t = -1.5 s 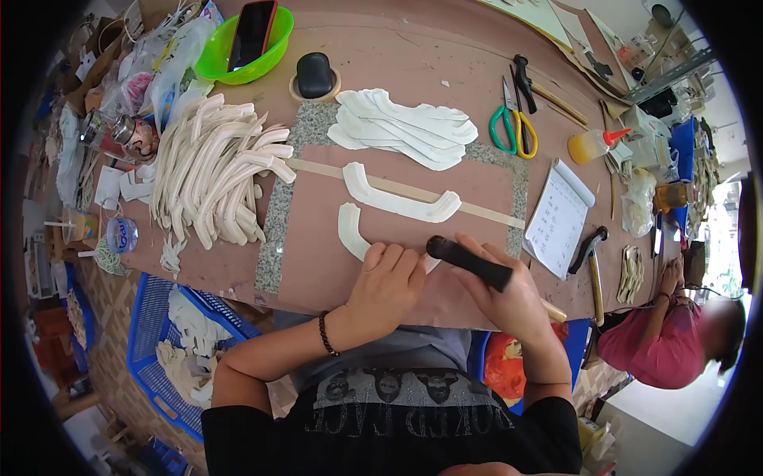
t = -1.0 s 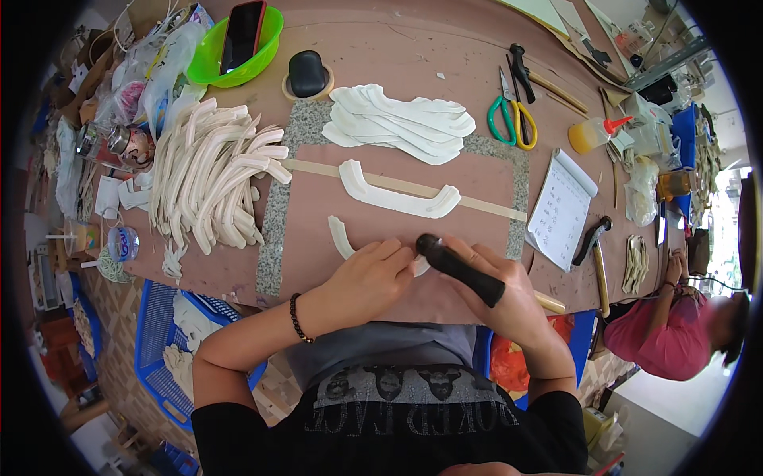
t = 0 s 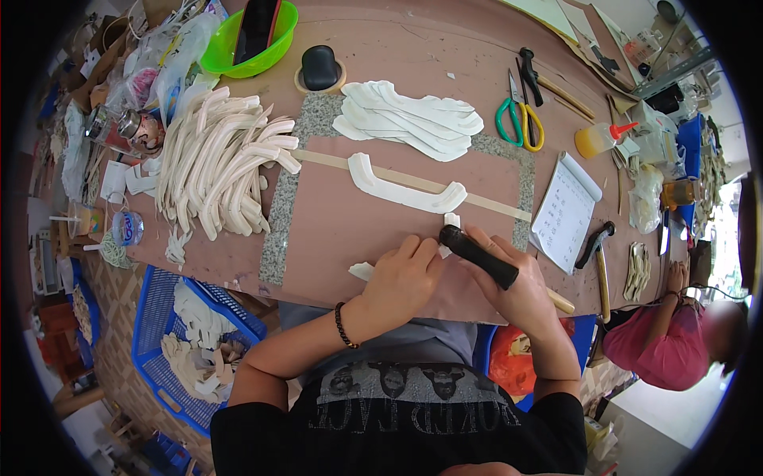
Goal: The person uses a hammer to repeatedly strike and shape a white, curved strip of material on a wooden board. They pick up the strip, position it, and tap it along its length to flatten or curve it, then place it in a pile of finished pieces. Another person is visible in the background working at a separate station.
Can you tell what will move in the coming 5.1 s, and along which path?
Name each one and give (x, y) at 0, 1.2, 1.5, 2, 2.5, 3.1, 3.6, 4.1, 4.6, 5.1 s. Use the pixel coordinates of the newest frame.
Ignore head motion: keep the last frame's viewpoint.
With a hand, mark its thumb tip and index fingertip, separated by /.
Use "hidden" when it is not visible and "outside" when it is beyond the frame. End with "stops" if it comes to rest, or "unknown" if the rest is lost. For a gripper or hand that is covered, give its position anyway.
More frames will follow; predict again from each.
black-headed hammer with wooden handle: (482, 258) (467, 268) (462, 265) (475, 271) (468, 274) (454, 290) (438, 303) (448, 290) (424, 292) (422, 290)
white curved strip: (442, 251) (412, 268) (408, 270) (424, 265) (422, 272) (421, 274) (434, 260) (434, 257) (433, 258) (435, 252)
left hand: (428, 275)/(434, 253) (387, 301)/(396, 275) (380, 304)/(389, 280) (393, 293)/(402, 276) (388, 305)/(398, 285) (374, 300)/(384, 284) (371, 298)/(378, 286) (364, 295)/(371, 283) (375, 310)/(377, 296) (377, 311)/(379, 294)
right hand: (478, 263)/(474, 217) (464, 290)/(446, 238) (460, 288)/(442, 236) (459, 280)/(455, 233) (457, 294)/(448, 246) (453, 304)/(433, 256) (438, 306)/(420, 259) (425, 305)/(414, 257) (417, 305)/(402, 259) (405, 302)/(393, 256)

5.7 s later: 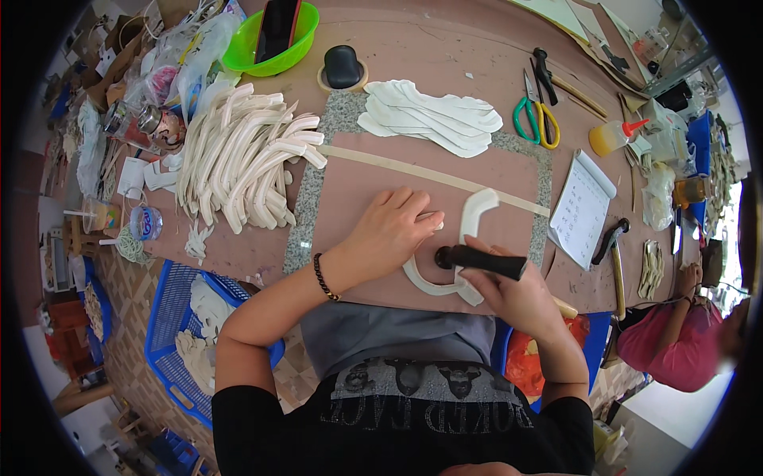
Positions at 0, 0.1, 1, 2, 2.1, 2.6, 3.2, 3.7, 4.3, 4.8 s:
black-headed hammer with wooden handle: (485, 261) (507, 238) (530, 223) (482, 262) (485, 256) (481, 240) (486, 237) (473, 239) (461, 234) (455, 235)
white curved strip: (412, 271) (399, 264) (357, 232) (393, 283) (393, 282) (388, 294) (393, 281) (393, 284) (397, 274) (395, 285)
white curved strip: (469, 232) (483, 265) (475, 240) (510, 201) stops
left hand: (424, 236)/(435, 217) (416, 230)/(431, 214) (371, 261)/(382, 231) (429, 244)/(435, 238) (425, 245)/(433, 240) (416, 253)/(428, 241) (409, 254)/(428, 237) (410, 257)/(423, 242) (408, 250)/(413, 236) (405, 256)/(410, 240)
right hand: (467, 277)/(464, 243) (487, 254)/(487, 227) (510, 239)/(504, 229) (474, 270)/(468, 236) (475, 267)/(470, 233) (475, 253)/(470, 219) (474, 251)/(471, 209) (464, 254)/(461, 211) (450, 248)/(449, 216) (445, 249)/(444, 215)

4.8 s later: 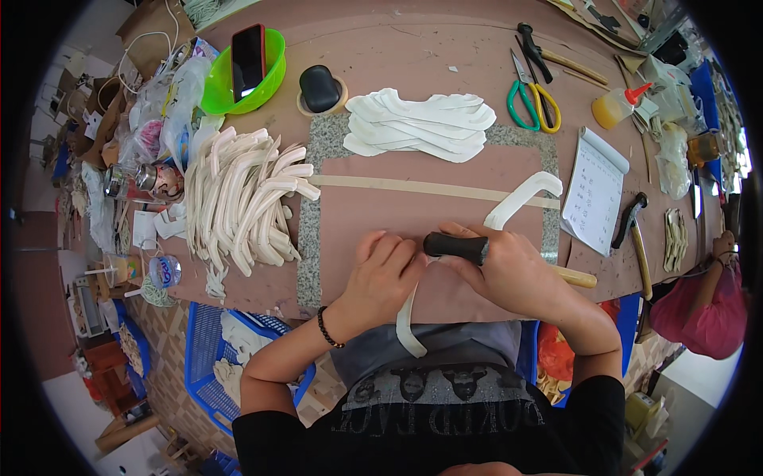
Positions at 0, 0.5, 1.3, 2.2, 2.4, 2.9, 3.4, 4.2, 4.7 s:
black-headed hammer with wooden handle: (459, 248) (452, 251) (446, 256) (466, 259) (472, 248) (461, 256) (455, 264) (426, 284) (473, 281)
white curved strip: (408, 302) (405, 325) (413, 344) (430, 267) (437, 263) (425, 266) (411, 275) (393, 286) (418, 276)
left hand: (415, 272)/(417, 256) (415, 274)/(416, 262) (414, 279)/(417, 265) (408, 285)/(427, 266) (405, 287)/(427, 267) (396, 292)/(418, 272) (396, 302)/(404, 276) (380, 309)/(385, 292) (394, 287)/(404, 277)
right hand: (450, 264)/(445, 228) (449, 269)/(439, 234) (441, 270)/(435, 232) (464, 272)/(459, 232) (464, 263)/(457, 225) (461, 274)/(442, 235) (449, 281)/(438, 246) (429, 294)/(400, 258) (453, 294)/(436, 250)

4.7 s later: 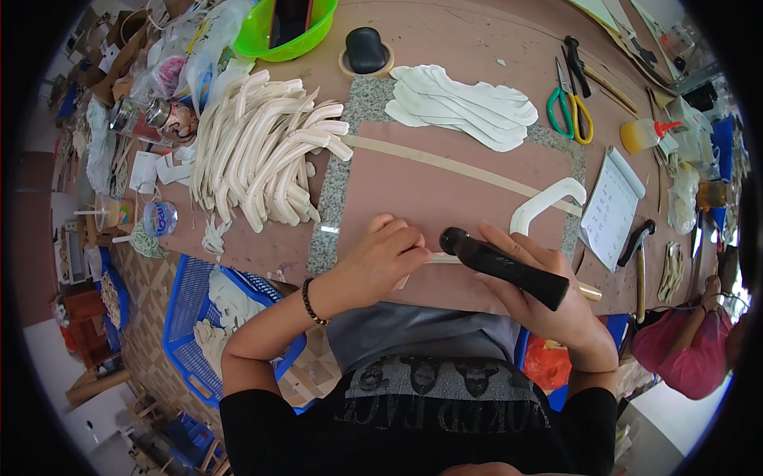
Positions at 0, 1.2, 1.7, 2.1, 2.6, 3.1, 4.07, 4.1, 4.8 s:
black-headed hammer with wooden handle: (507, 269) (462, 253) (457, 251) (458, 256) (452, 256) (448, 254) (460, 244) (457, 248) (444, 258)
white curved strip: (439, 258) (421, 258) (419, 256) (421, 261) (418, 264) (416, 260) (424, 254) (419, 257) (414, 266)
left hand: (411, 265)/(424, 257) (409, 264)/(410, 253) (405, 263)/(407, 252) (405, 273)/(415, 257) (409, 276)/(411, 261) (407, 276)/(413, 263) (403, 278)/(412, 262) (403, 278)/(411, 262) (410, 288)/(412, 272)
right hand: (482, 280)/(477, 231) (449, 268)/(451, 228) (448, 267)/(446, 225) (453, 269)/(445, 224) (448, 268)/(439, 225) (446, 265)/(432, 226) (448, 259)/(430, 225) (446, 260)/(428, 226) (446, 268)/(423, 230)

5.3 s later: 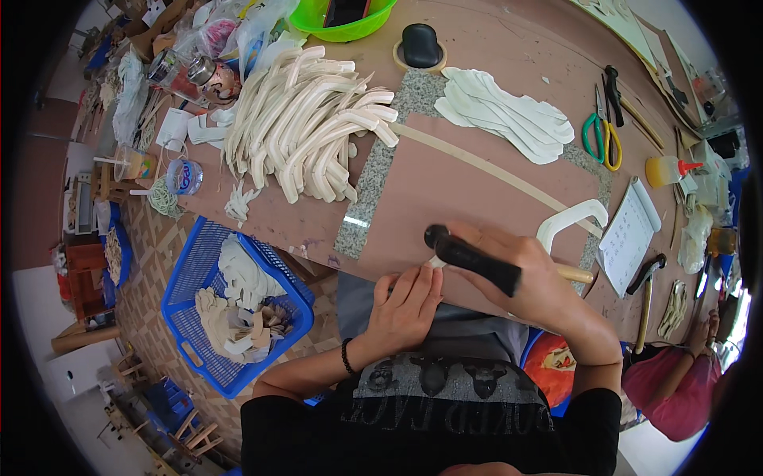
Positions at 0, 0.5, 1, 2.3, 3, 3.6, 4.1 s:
black-headed hammer with wooden handle: (476, 261) (475, 259) (564, 237) (570, 283) (558, 279) (553, 270) (530, 293)
white curved strip: (438, 262) (436, 262) (495, 269) hidden hidden hidden hidden
white curved strip: (566, 218) (566, 218) (581, 211) (451, 219) (451, 236) (446, 240) (435, 231)
left hand: (435, 297)/(434, 270) (435, 301)/(433, 273) (481, 273)/(481, 254) (493, 267)/(493, 259) (491, 277)/(505, 260) (481, 284)/(495, 265) (467, 282)/(480, 270)
right hand: (466, 269)/(454, 234) (466, 275)/(445, 228) (540, 248)/(549, 211) (553, 286)/(566, 254) (540, 286)/(551, 251) (538, 284)/(547, 242) (528, 295)/(531, 248)

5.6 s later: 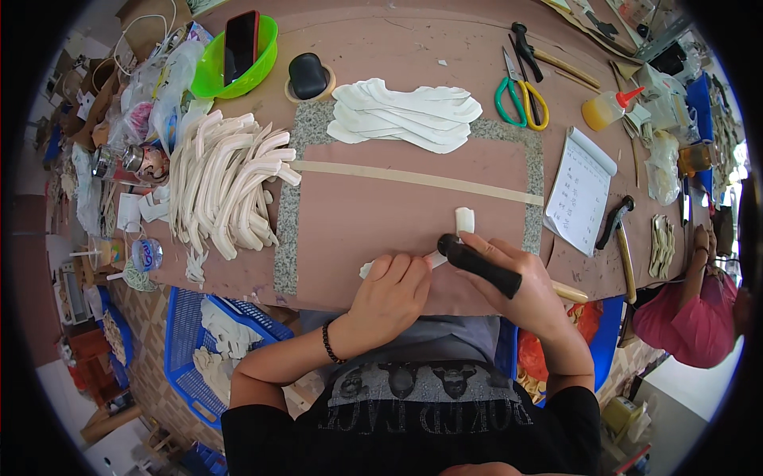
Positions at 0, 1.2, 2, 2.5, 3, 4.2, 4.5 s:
black-headed hammer with wooden handle: (482, 267) (495, 264) (479, 280) (463, 290) (450, 292) (427, 240) (418, 258)
white curved strip: (436, 258) (447, 257) (443, 263) (457, 247) (455, 250) (442, 220) (373, 265)
left hand: (413, 289)/(423, 260) (423, 287)/(428, 273) (401, 299)/(416, 281) (391, 295)/(404, 279) (391, 291)/(395, 280) (368, 268)/(371, 251) (386, 224)/(398, 205)
right hand: (472, 271)/(471, 227) (480, 271)/(477, 225) (475, 298)/(462, 245) (461, 301)/(441, 255) (452, 305)/(432, 256) (419, 260)/(418, 221) (409, 270)/(413, 239)

